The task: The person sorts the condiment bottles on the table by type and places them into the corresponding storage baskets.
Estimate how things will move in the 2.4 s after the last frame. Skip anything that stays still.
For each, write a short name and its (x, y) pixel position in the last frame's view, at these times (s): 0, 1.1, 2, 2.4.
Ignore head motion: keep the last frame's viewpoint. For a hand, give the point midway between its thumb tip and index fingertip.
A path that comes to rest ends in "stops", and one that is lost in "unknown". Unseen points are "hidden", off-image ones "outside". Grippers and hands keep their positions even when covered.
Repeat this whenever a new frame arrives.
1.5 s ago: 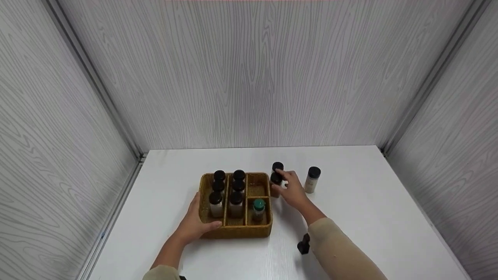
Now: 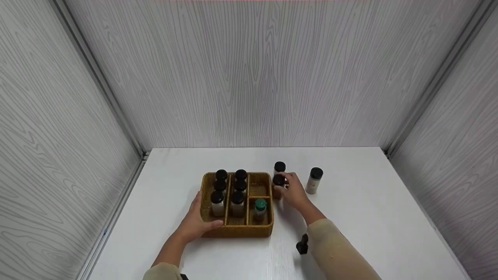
black-capped bottle of reddish-brown spice: (278, 187) (278, 187) (285, 189) (288, 190)

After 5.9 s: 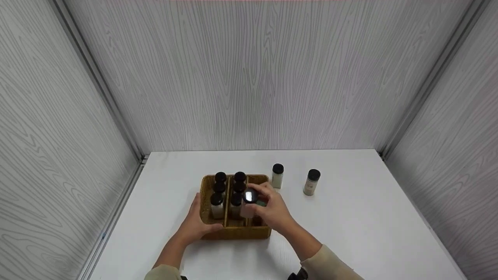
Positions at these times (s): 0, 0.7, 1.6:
black-capped bottle of reddish-brown spice: (249, 203) (232, 206) (220, 207)
right hand: (243, 191) (225, 194) (215, 196)

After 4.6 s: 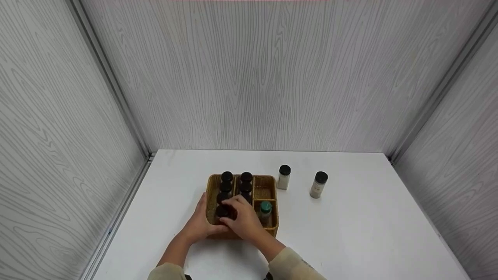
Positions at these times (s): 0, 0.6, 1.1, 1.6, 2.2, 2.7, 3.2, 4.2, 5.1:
right hand: (217, 206) (223, 204) (231, 204) (251, 201) (290, 194) (310, 186) (317, 177) (315, 171) (315, 173)

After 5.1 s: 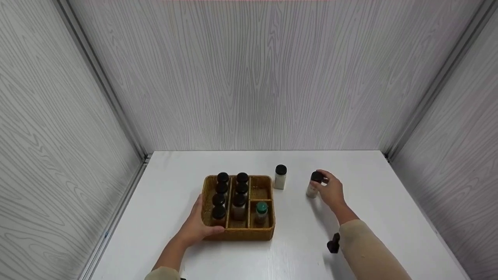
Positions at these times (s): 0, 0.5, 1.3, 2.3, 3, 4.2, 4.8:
black-capped labeled bottle of beige spice: (314, 184) (314, 185) (314, 187) (302, 186) (293, 185) (285, 181) (273, 179)
right hand: (311, 172) (312, 174) (310, 178) (296, 179) (287, 176) (280, 170) (269, 168)

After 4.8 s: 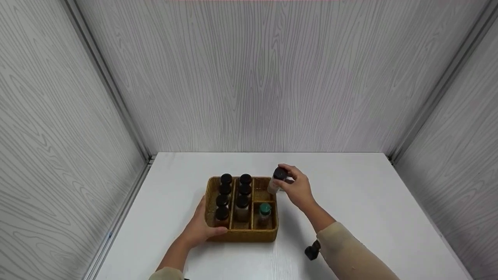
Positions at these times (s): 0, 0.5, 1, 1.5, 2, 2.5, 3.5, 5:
black-capped labeled bottle of beige spice: (277, 180) (272, 183) (269, 185) (267, 189) stops
right hand: (272, 169) (267, 174) (263, 176) (262, 180) (261, 180) (260, 178) (259, 179) (279, 163)

